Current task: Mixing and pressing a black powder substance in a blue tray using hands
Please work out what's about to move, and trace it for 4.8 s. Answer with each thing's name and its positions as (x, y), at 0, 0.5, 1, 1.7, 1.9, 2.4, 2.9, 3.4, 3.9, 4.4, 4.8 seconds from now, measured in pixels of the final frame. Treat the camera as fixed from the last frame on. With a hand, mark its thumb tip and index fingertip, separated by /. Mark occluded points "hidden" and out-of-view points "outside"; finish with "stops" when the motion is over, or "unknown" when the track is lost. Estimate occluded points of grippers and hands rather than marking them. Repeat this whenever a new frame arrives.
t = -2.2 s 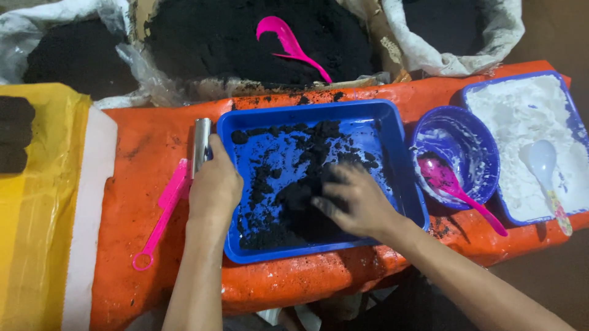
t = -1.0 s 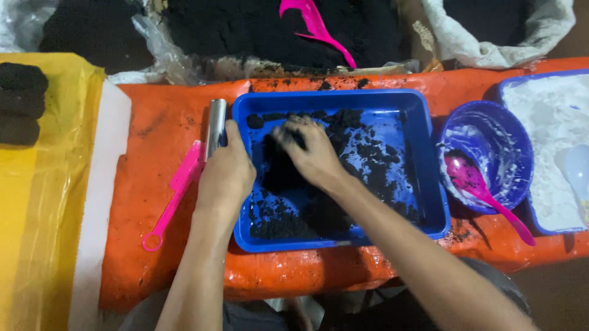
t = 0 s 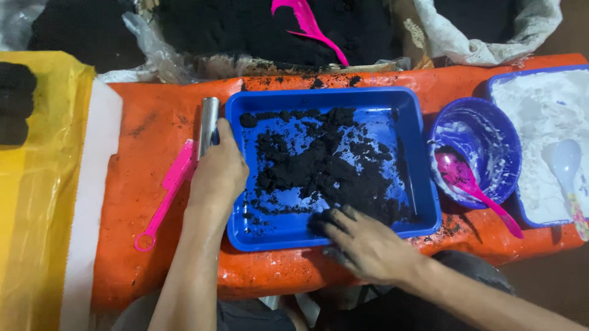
blue plastic mixing tray: (329, 168) (332, 176) (333, 175) (334, 176) (335, 175) (333, 177) (333, 176) (332, 176) (334, 177) (331, 180) (333, 175)
damp black powder mixture: (324, 179) (321, 184) (309, 178) (302, 165) (296, 167) (325, 192) (325, 188) (319, 171) (330, 195) (310, 181) (303, 174)
left hand: (229, 157)/(223, 125) (231, 161)/(226, 125) (234, 160)/(225, 126) (236, 160)/(227, 127) (248, 148)/(238, 129) (258, 142)/(241, 116) (256, 147)/(239, 118) (264, 148)/(241, 118) (263, 148)/(242, 118) (259, 145)/(239, 116) (250, 139)/(239, 114)
right hand: (329, 252)/(321, 225) (314, 227)/(309, 230) (282, 179)/(278, 156) (264, 147)/(267, 147) (281, 136)/(274, 135) (339, 186)/(346, 168) (303, 199)/(312, 163) (301, 163)/(306, 152) (317, 216)/(321, 198) (282, 190)/(278, 159) (270, 166)/(265, 149)

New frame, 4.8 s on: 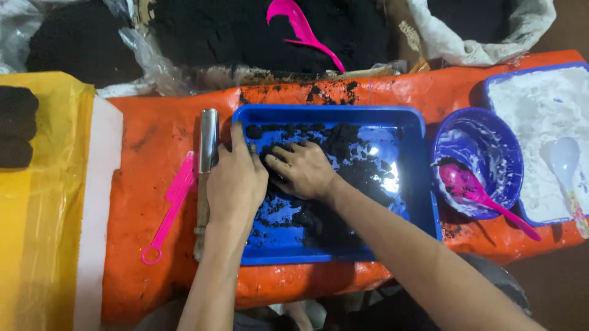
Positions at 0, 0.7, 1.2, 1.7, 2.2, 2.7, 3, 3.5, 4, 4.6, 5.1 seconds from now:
blue plastic mixing tray: (334, 182) (333, 181) (334, 179) (335, 180) (335, 180) (345, 192) (353, 201) stops
damp black powder mixture: (304, 182) (337, 186) (334, 182) (341, 203) (329, 226) (324, 223) (300, 225) (301, 191) (316, 217) (330, 187) (334, 195)
left hand: (251, 152)/(239, 127) (238, 164)/(236, 130) (237, 165)/(234, 128) (274, 169)/(269, 141) (317, 282)/(306, 238) (338, 283)/(306, 267) (298, 252)/(290, 233) (321, 189)/(289, 164) (317, 190)/(316, 180) (308, 183)/(319, 164) (352, 201)/(337, 175)
right hand: (272, 176)/(266, 159) (333, 120)/(330, 114) (339, 123)/(337, 117) (332, 222)/(357, 168) (324, 259)/(319, 196) (312, 258)/(316, 188) (294, 232)/(290, 194) (293, 175)/(291, 174) (329, 232)/(312, 178) (360, 162)/(341, 159) (338, 175)/(328, 179)

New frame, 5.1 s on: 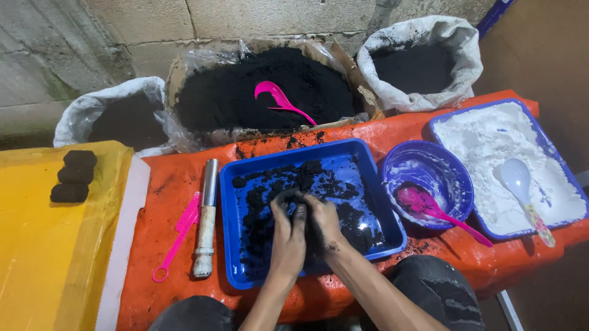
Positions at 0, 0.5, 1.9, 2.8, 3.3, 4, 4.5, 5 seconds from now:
damp black powder mixture: (296, 210) (303, 210) (303, 226) (296, 224) (299, 229) (295, 224) (290, 225) (301, 222)
left hand: (301, 208)/(294, 192) (282, 196)/(255, 182) (302, 245)/(281, 217) (294, 246)/(274, 224) (295, 243)/(274, 226) (295, 244)/(276, 228) (295, 253)/(278, 235) (284, 207)/(296, 209)
right hand: (302, 197)/(296, 202) (311, 191)/(311, 180) (335, 247)/(348, 231) (353, 225)/(340, 208) (340, 254)/(333, 241) (316, 262)/(318, 258) (318, 251)/(312, 250) (294, 238)/(293, 222)

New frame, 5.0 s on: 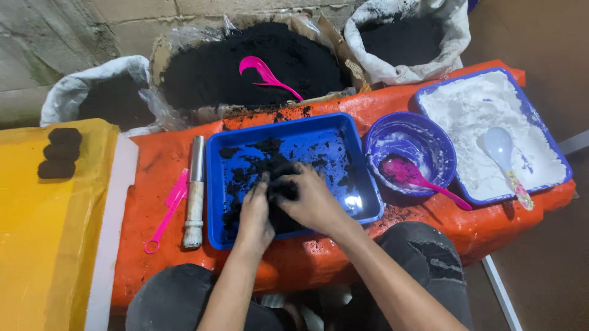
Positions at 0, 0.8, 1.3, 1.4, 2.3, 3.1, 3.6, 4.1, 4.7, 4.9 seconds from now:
damp black powder mixture: (282, 188) (265, 190) (266, 186) (265, 184) (260, 189) (284, 188) (291, 189) (286, 183) (290, 194) (292, 196)
left hand: (265, 174)/(277, 177) (271, 184)/(261, 176) (274, 181)/(259, 171) (262, 166)/(251, 165) (253, 173)/(252, 186) (290, 180)/(284, 169) (299, 180)/(292, 174) (268, 172)/(244, 160) (276, 227)/(279, 189) (270, 222)/(277, 199)
right hand: (274, 202)/(273, 188) (277, 200)/(272, 191) (270, 203)/(274, 187) (266, 201)/(269, 170) (286, 169)/(280, 141) (278, 165)/(278, 160) (283, 159)/(285, 164) (293, 162)/(294, 152) (298, 170)/(301, 149) (314, 173)/(311, 150)

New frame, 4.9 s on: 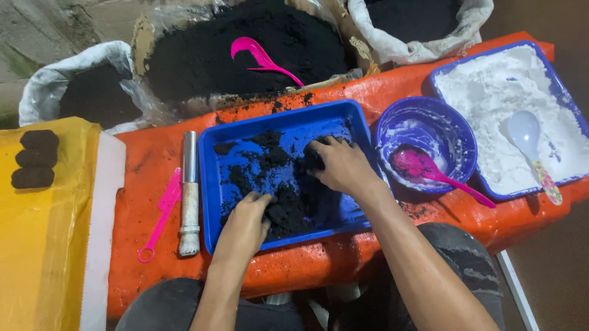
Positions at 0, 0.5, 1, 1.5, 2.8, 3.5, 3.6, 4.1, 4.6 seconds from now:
damp black powder mixture: (290, 199) (289, 198) (280, 197) (276, 191) (277, 198) (261, 201) (261, 204) (268, 218) (251, 233)
left hand: (267, 227)/(274, 201) (270, 197)/(268, 198) (261, 208)/(254, 191) (258, 182)/(262, 176) (258, 185)/(263, 175) (247, 219)/(245, 194) (244, 219)/(239, 194) (255, 231)/(242, 228) (243, 231)/(245, 236)
right hand: (315, 173)/(310, 145) (320, 169)/(318, 140) (300, 172)/(294, 152) (289, 177)/(283, 154) (308, 180)/(302, 159) (276, 207)/(263, 185) (282, 211)/(271, 193) (289, 234)/(289, 206) (248, 254)/(246, 221)

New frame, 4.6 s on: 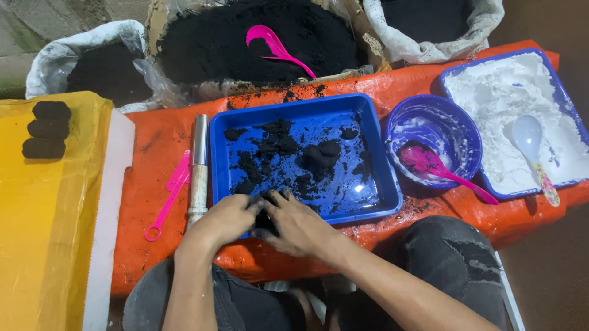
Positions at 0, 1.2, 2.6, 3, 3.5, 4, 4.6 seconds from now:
damp black powder mixture: (264, 215) (277, 188) (284, 173) (275, 166) (273, 174) (281, 154) (293, 162)
left hand: (259, 212)/(258, 218) (247, 200)/(246, 194) (294, 166)/(284, 149) (267, 139)/(280, 144) (280, 147)/(276, 147) (285, 142)/(276, 133) (290, 147)/(270, 125)
right hand: (261, 236)/(258, 204) (295, 147)/(295, 165) (315, 118)/(316, 125) (288, 151)/(288, 147) (267, 169)/(259, 135) (296, 119)/(290, 116) (286, 142)/(275, 146)

